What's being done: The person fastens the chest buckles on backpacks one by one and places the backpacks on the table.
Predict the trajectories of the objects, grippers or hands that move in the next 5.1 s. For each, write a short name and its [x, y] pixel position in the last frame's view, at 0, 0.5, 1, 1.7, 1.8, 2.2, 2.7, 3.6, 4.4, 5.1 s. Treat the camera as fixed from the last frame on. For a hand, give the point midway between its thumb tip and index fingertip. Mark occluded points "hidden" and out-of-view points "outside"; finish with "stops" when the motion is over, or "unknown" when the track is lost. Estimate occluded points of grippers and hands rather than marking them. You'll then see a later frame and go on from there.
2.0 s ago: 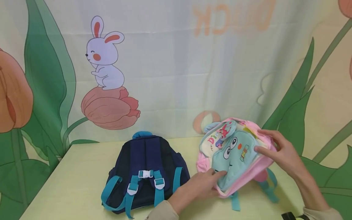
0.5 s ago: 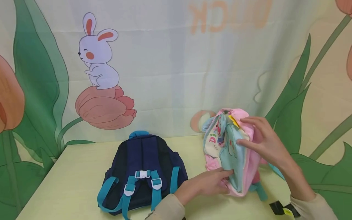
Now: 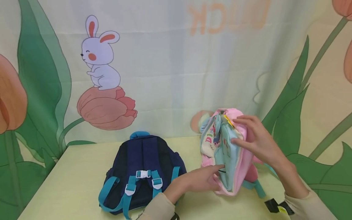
pink backpack with light blue front and straps: [228, 151] [222, 150] [222, 150] [221, 149] [222, 149] [221, 149] [217, 149] [211, 151] [204, 151] [209, 155]
left hand: [220, 172] [207, 163] [211, 144] [223, 136] [223, 136] [222, 134] [220, 130] [203, 131] [189, 130] [184, 137]
right hand: [228, 130] [225, 127] [224, 126] [220, 127] [220, 128] [220, 124] [221, 122] [217, 129] [228, 141] [235, 144]

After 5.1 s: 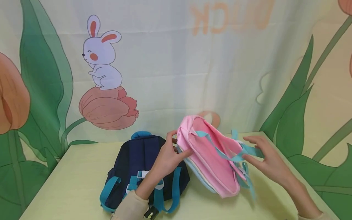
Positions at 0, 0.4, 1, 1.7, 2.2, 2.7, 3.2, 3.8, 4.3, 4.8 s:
pink backpack with light blue front and straps: [211, 156] [215, 158] [221, 162] [226, 164] stops
left hand: [185, 138] [188, 143] [194, 160] [197, 179] [214, 163] [228, 157] [232, 158] [225, 160] [222, 164] [222, 164]
right hand: [237, 144] [230, 155] [234, 161] [237, 164] [238, 164] [238, 163] [241, 160] [234, 164] stops

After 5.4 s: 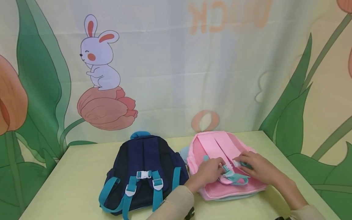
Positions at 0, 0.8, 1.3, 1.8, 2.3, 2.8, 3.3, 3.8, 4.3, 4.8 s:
left hand: [222, 164] [222, 163] [223, 163] [221, 163] [221, 163] [221, 163] [221, 164] [222, 164] [221, 163] [213, 168]

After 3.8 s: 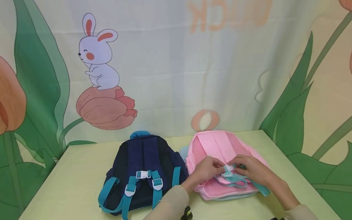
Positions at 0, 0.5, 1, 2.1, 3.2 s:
left hand: [222, 164] [221, 163] [213, 167] [200, 178] [195, 174]

